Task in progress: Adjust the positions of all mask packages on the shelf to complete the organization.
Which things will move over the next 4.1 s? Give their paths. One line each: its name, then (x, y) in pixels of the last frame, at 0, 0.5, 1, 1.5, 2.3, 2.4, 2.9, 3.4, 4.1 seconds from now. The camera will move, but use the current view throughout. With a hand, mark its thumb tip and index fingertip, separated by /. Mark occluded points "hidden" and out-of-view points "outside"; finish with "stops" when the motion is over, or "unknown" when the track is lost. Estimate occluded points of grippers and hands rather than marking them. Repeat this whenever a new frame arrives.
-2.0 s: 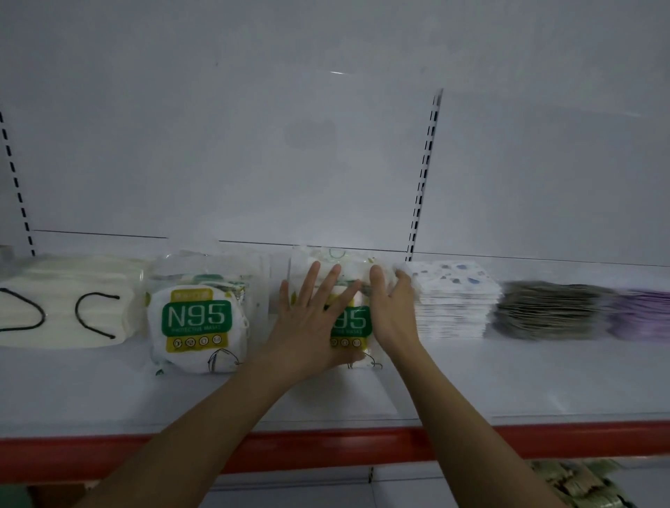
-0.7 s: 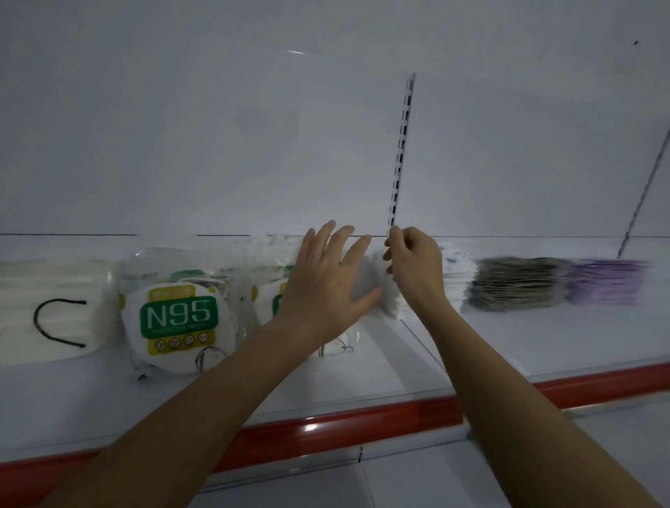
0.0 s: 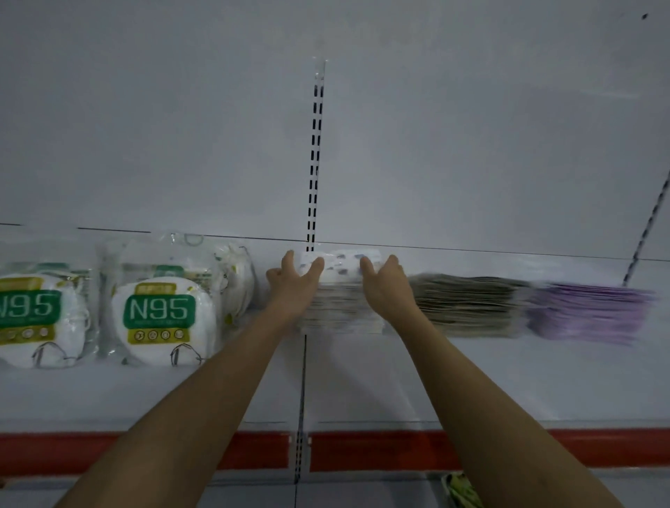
stack of white patterned masks: (341, 293) (342, 292) (338, 292) (329, 285) (330, 315) (331, 317) stops
left hand: (319, 258)/(290, 249) (326, 272)/(290, 264) (329, 286)/(316, 297) (310, 312)/(284, 249) (316, 317)/(326, 274) (314, 315)/(322, 272) (326, 315)/(324, 271) (354, 267)/(352, 247) (453, 273)/(450, 300)
right hand: (365, 260)/(383, 264) (360, 270)/(383, 280) (352, 276)/(361, 300) (343, 316)/(362, 273) (347, 311)/(363, 260) (346, 308)/(362, 259) (353, 284)/(359, 260) (384, 237)/(379, 236) (501, 271)/(496, 294)

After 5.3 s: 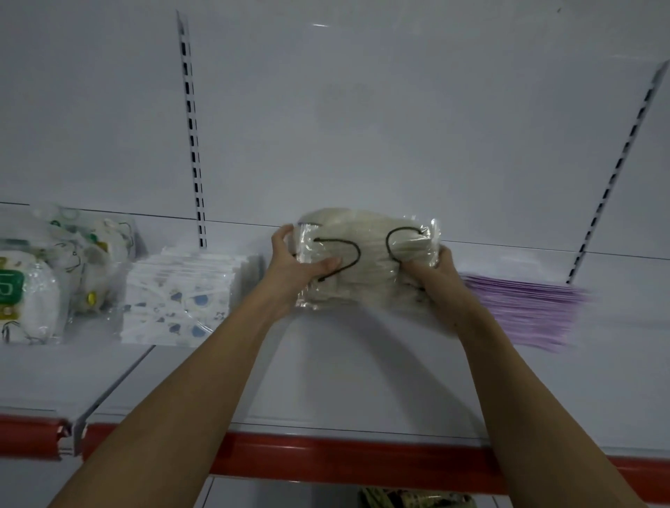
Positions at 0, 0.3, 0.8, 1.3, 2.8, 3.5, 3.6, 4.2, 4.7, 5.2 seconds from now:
stack of beige masks with black loops: (366, 259) (350, 285) (350, 294) (353, 308) (347, 294) (345, 305) (343, 303) (339, 298) (345, 300) (315, 299)
left hand: (342, 261)/(296, 227) (334, 306)/(281, 235) (333, 310)/(332, 226) (331, 340)/(325, 247) (336, 312)/(345, 250) (340, 343)/(357, 271) (333, 343)/(348, 275) (339, 331)/(347, 266) (351, 318)/(355, 254) (460, 252)/(454, 236)
right hand: (395, 264)/(412, 252) (379, 319)/(389, 277) (380, 292)/(394, 261) (381, 316)/(398, 262) (379, 305)/(401, 261) (376, 302)/(400, 243) (372, 311)/(386, 253) (363, 312)/(375, 255) (360, 288)/(372, 252) (554, 221)/(545, 218)

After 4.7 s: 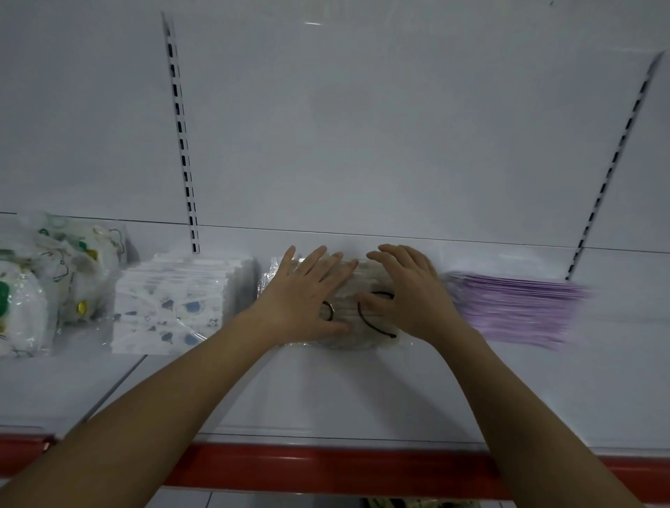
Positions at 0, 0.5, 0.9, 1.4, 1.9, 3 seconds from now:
stack of beige masks with black loops: (343, 303) (313, 303) stops
left hand: (349, 322)/(352, 256) (459, 251)/(453, 235) (472, 267)/(465, 287) (494, 299)/(467, 300) (488, 319)/(449, 245) (515, 308)/(499, 266)
right hand: (358, 291)/(369, 253) (556, 217)/(546, 215) (551, 278)/(547, 300) (551, 297)/(535, 305) (543, 324)/(537, 278) (533, 308)/(535, 272)

